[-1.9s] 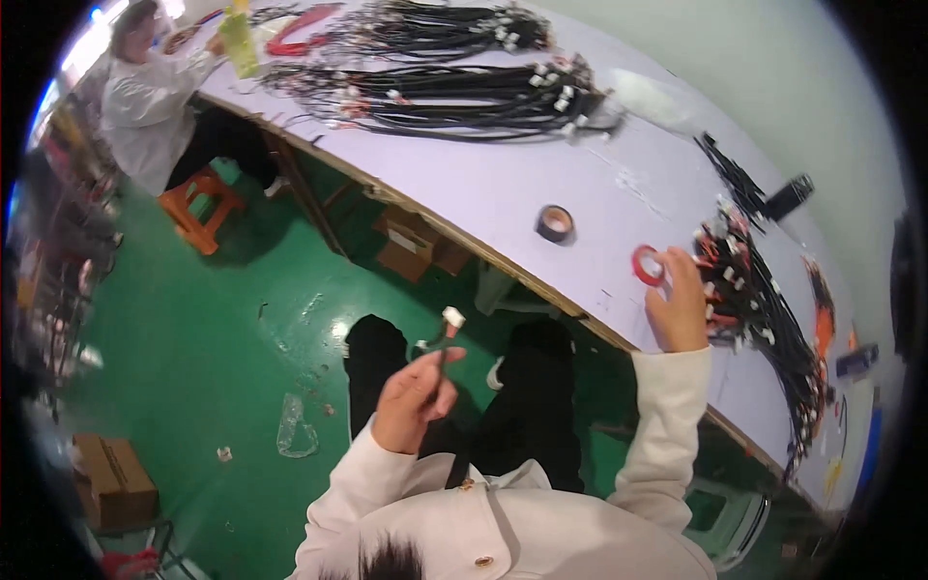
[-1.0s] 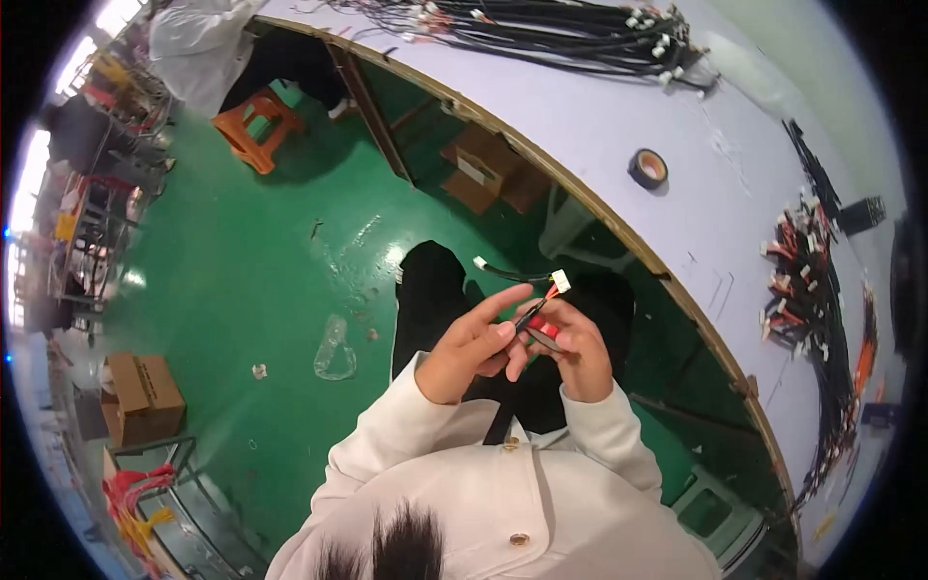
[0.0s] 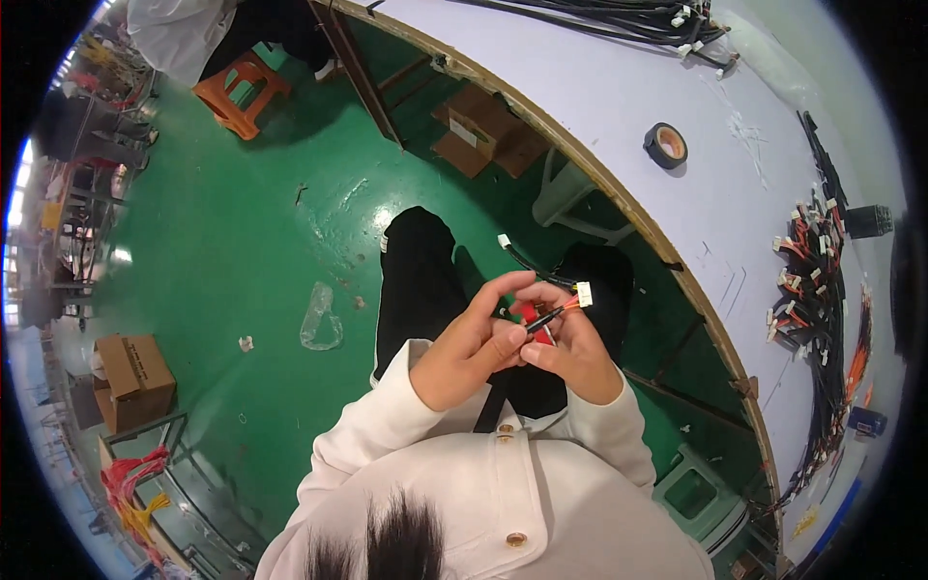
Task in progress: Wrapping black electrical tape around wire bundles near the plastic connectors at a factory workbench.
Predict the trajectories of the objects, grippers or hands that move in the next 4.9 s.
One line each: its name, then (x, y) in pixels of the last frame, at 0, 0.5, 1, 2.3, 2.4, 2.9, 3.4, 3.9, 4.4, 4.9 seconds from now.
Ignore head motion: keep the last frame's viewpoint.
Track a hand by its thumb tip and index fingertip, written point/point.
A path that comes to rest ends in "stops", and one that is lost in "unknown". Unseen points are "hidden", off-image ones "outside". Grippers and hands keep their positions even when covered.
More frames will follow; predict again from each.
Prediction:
red tape roll: (536, 325) (564, 329) (713, 235) stops
black wire harness with white connectors: (539, 323) (519, 301) (533, 306) (552, 328) (553, 325) (548, 322) (563, 304) (566, 307) (576, 303) (563, 288)
left hand: (524, 331)/(526, 279) (495, 322)/(493, 250) (515, 329)/(503, 245) (536, 328)/(554, 328) (533, 326)/(554, 317) (531, 316)/(546, 320) (538, 316)/(551, 291) (544, 324)/(546, 301) (549, 325)/(557, 304) (536, 313)/(541, 295)
right hand: (527, 353)/(521, 294) (555, 352)/(556, 300) (682, 261)/(714, 222) (590, 315)/(562, 292) (591, 315)/(563, 294) (580, 318)/(560, 298) (609, 288)/(589, 269) (608, 294)/(588, 277) (616, 294)/(596, 278) (692, 266)/(721, 221)

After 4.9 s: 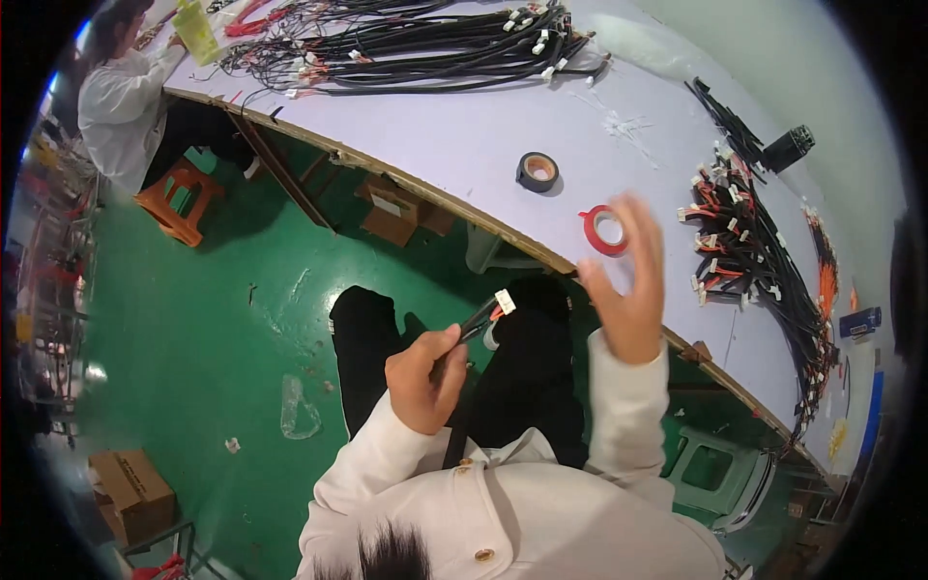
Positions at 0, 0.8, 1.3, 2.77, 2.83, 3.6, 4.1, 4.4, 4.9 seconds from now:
red tape roll: (606, 231) (482, 336) (482, 341) (491, 386) (492, 386) (479, 337) (482, 323) (461, 319) (448, 328)
black wire harness with white connectors: (476, 323) (492, 358) (498, 372) (486, 351) (485, 347) (461, 371) (467, 363) (453, 364) (456, 370)
left hand: (460, 350)/(456, 334) (479, 382)/(439, 312) (481, 392)/(459, 323) (460, 374)/(456, 358) (456, 377)/(458, 356) (454, 376)/(447, 363) (452, 377)/(450, 363) (441, 379)/(439, 364) (441, 388)/(435, 381)
right hand: (587, 268)/(605, 219) (494, 383)/(480, 308) (502, 402)/(483, 355) (494, 414)/(476, 345) (494, 414)/(476, 352) (494, 377)/(497, 348) (471, 368)/(483, 342) (461, 365)/(469, 337) (457, 368)/(467, 345)

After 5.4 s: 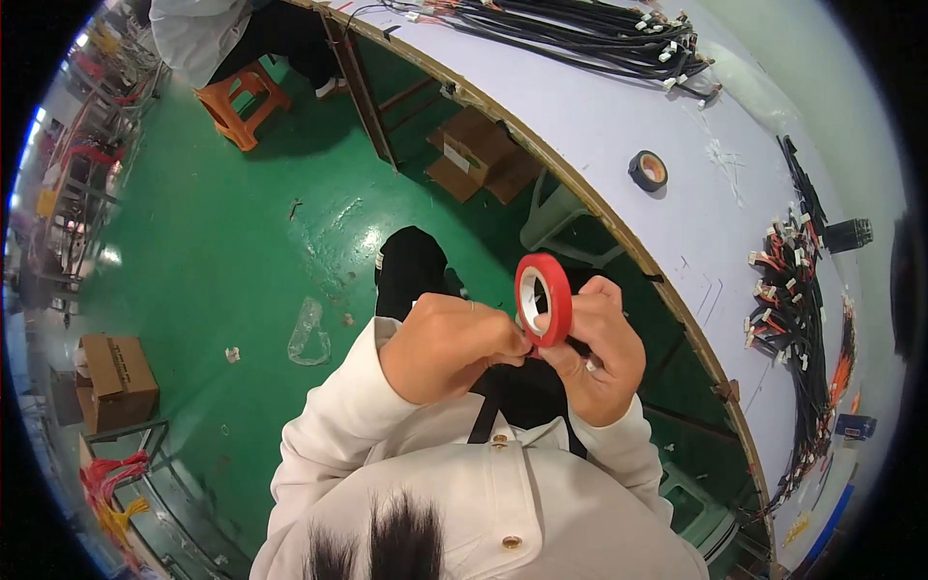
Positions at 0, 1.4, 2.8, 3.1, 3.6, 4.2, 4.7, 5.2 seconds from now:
red tape roll: (542, 299) hidden (705, 237) stops
black wire harness with white connectors: (534, 351) (522, 284) (488, 248) (547, 269) (551, 303) (548, 319) (540, 308) (538, 302)
white zip tie: hidden hidden hidden (746, 144) (681, 206) (535, 320) (542, 361) (527, 319)
left hand: (505, 359)/(511, 353) (492, 305)/(509, 271) (476, 267)/(509, 242) (530, 290)/(552, 245) (536, 323)/(557, 310) (531, 340)/(545, 334) (526, 330)/(541, 311) (523, 326)/(532, 296)
right hand: (539, 355)/(549, 330) (515, 306)/(512, 298) (729, 164)/(729, 166) (761, 148)/(751, 145) (564, 330)/(566, 312) (565, 346)/(578, 329) (549, 369)/(547, 357) (540, 346)/(547, 347)

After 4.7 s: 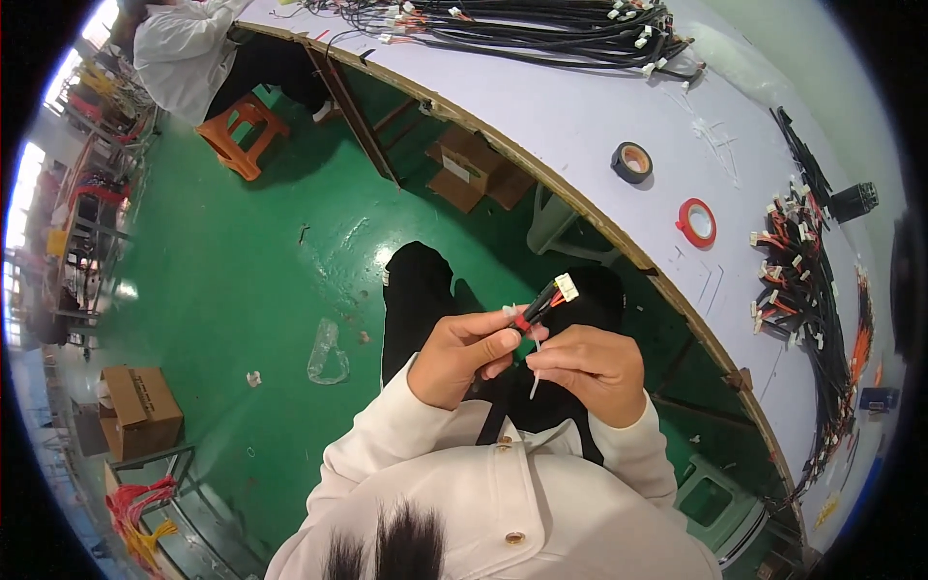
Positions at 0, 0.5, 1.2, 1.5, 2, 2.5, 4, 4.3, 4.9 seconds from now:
black wire harness with white connectors: (531, 313) (528, 307) (547, 316) (533, 320) (544, 365) (535, 360) (533, 362) (534, 361) (414, 337)
white zip tie: (535, 365) (518, 325) (523, 312) (512, 314) (533, 352) (524, 350) (520, 346) (516, 344) hidden
left hand: (517, 336)/(533, 315) (513, 333)/(523, 302) (521, 341)/(530, 313) (509, 339)/(519, 317) (520, 374)/(536, 361) (509, 372)/(513, 347) (521, 374)/(524, 351) (528, 375)/(529, 357) (209, 290)/(213, 282)
right hand: (541, 373)/(538, 362) (532, 351)/(540, 351) (526, 335)/(539, 338) (585, 326)/(596, 321) (530, 326)/(536, 325) (535, 321)/(528, 319) (521, 320)/(528, 320) (515, 316)/(523, 318) (521, 363)/(507, 346)

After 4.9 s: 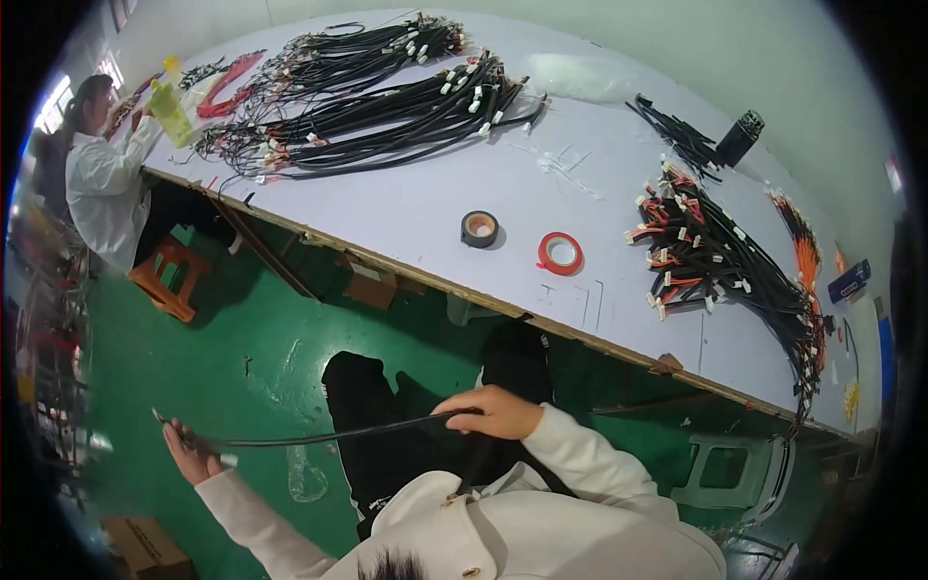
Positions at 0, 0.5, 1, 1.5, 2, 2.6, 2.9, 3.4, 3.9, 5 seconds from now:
black tape roll: (480, 229) (480, 229) (481, 219) (464, 413) (440, 400) (451, 414) (453, 430) (438, 396) (448, 427) (464, 431)
black wire harness with white connectors: (355, 432) (440, 415) (430, 369) (431, 392) (449, 411) (449, 410) (451, 403) (450, 408) (438, 409) (447, 420)
left hand: (177, 427)/(179, 419) (423, 431)/(434, 418) (413, 389)/(437, 380) (417, 404)/(427, 377) (435, 424)/(418, 377) (433, 427)/(440, 402) (422, 423)/(431, 400) (437, 419)/(437, 432) (423, 416)/(425, 421) (435, 426)/(436, 433)
right hand: (448, 429)/(433, 418) (450, 410)/(455, 406) (486, 249)/(472, 208) (462, 406)/(451, 406) (451, 421)/(427, 382) (461, 438)/(442, 380) (463, 450)/(441, 416) (475, 443)/(462, 420) (448, 444)/(436, 422) (460, 447)/(444, 425)

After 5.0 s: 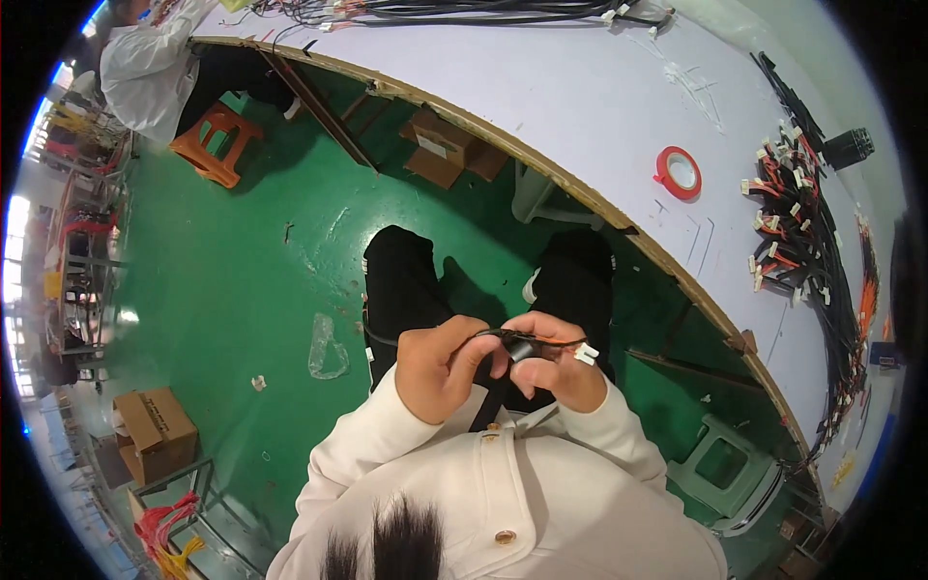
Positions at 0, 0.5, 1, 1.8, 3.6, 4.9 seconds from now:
black tape roll: (522, 352) (533, 351) (507, 335) hidden (633, 118) (633, 118)
black wire harness with white connectors: (508, 335) (507, 335) (500, 336) (471, 272) hidden hidden
left hand: (492, 340)/(489, 348) (480, 343)/(486, 334) (475, 332)/(494, 359) (450, 285)/(448, 291) (354, 111)/(369, 100) (778, 206)/(794, 164)
right hand: (514, 372)/(501, 339) (547, 336)/(513, 352) (513, 353)/(511, 284) (497, 381)/(498, 378) (667, 120)/(661, 104) (858, 231)/(857, 215)

